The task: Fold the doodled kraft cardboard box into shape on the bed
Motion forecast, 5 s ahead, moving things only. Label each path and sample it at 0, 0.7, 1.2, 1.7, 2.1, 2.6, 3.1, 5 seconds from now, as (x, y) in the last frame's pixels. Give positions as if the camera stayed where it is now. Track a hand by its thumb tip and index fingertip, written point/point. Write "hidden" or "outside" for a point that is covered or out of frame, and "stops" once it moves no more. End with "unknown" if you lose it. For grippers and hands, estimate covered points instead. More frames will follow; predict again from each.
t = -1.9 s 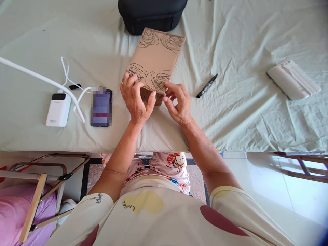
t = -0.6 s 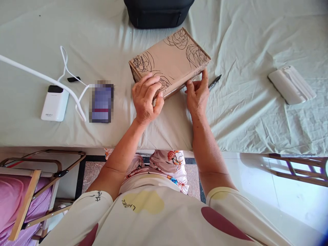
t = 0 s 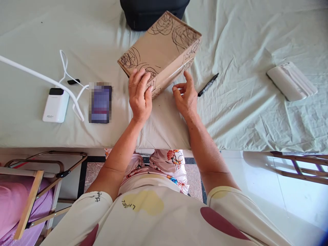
doodled kraft cardboard box: (160, 53) (164, 45) (161, 57) (160, 55) (176, 58) (173, 63) (165, 62) (160, 62)
left hand: (150, 87)/(149, 74) (137, 84)/(133, 72) (144, 89)/(129, 69) (167, 98)/(157, 78) (166, 99)/(158, 89) (161, 92)/(150, 85) (155, 86)/(139, 72) (135, 80)/(126, 71)
right hand: (171, 85)/(180, 71) (172, 94)/(169, 94) (174, 96)/(171, 88) (166, 102)/(158, 83) (179, 92)/(175, 72) (194, 73)/(214, 56) (182, 82)/(186, 76) (163, 97)/(166, 91)

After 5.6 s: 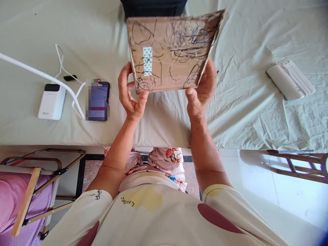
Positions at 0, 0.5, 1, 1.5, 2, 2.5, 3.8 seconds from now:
doodled kraft cardboard box: (173, 52) (164, 42) (164, 43) (166, 45) (167, 46) (165, 48) (166, 49)
left hand: (143, 94)/(125, 63) (148, 80)/(131, 59) (150, 86)/(134, 65) (152, 88)/(140, 72) (152, 87)/(139, 72) (148, 87)/(136, 72) (148, 86)/(136, 72)

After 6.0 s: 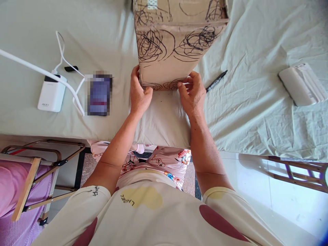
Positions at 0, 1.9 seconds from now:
doodled kraft cardboard box: (175, 42) (185, 47)
left hand: (147, 86)/(140, 62) (141, 74)/(135, 59)
right hand: (178, 81)/(181, 72) (217, 70)/(208, 65)

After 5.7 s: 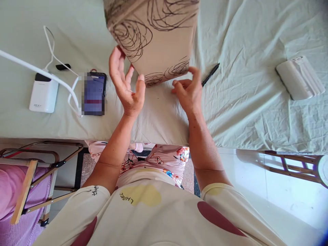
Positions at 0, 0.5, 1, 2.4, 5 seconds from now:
doodled kraft cardboard box: (156, 38) (165, 39) (163, 40) (165, 30) (183, 37)
right hand: (174, 77)/(182, 66) (166, 84)/(170, 81) (175, 77)/(194, 49) unknown

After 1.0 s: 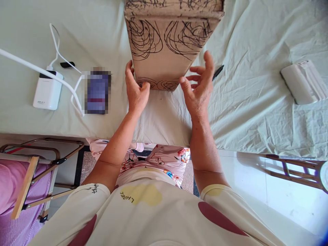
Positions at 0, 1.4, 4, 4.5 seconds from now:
doodled kraft cardboard box: (168, 41) (170, 31) (189, 38) (180, 41)
left hand: (148, 80)/(136, 58) (147, 86)/(138, 64) (158, 71)/(166, 62) (146, 73)/(132, 48)

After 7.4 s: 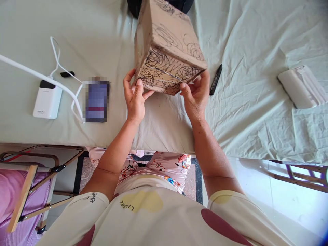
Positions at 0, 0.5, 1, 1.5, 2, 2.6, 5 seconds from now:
doodled kraft cardboard box: (168, 48) (170, 50) (167, 48) (170, 48) (171, 49) (169, 50) (179, 50)
left hand: (138, 80)/(137, 65) (143, 81)/(143, 80) (148, 85)/(127, 62) (152, 87)/(145, 83) (155, 92)/(146, 84) (154, 90)/(143, 71) unknown
right hand: (181, 84)/(192, 60) (179, 86)/(191, 61) (193, 83)/(193, 69) (190, 82)/(193, 69) (170, 93)/(174, 91) (167, 95)/(174, 96) (175, 89)/(184, 84)

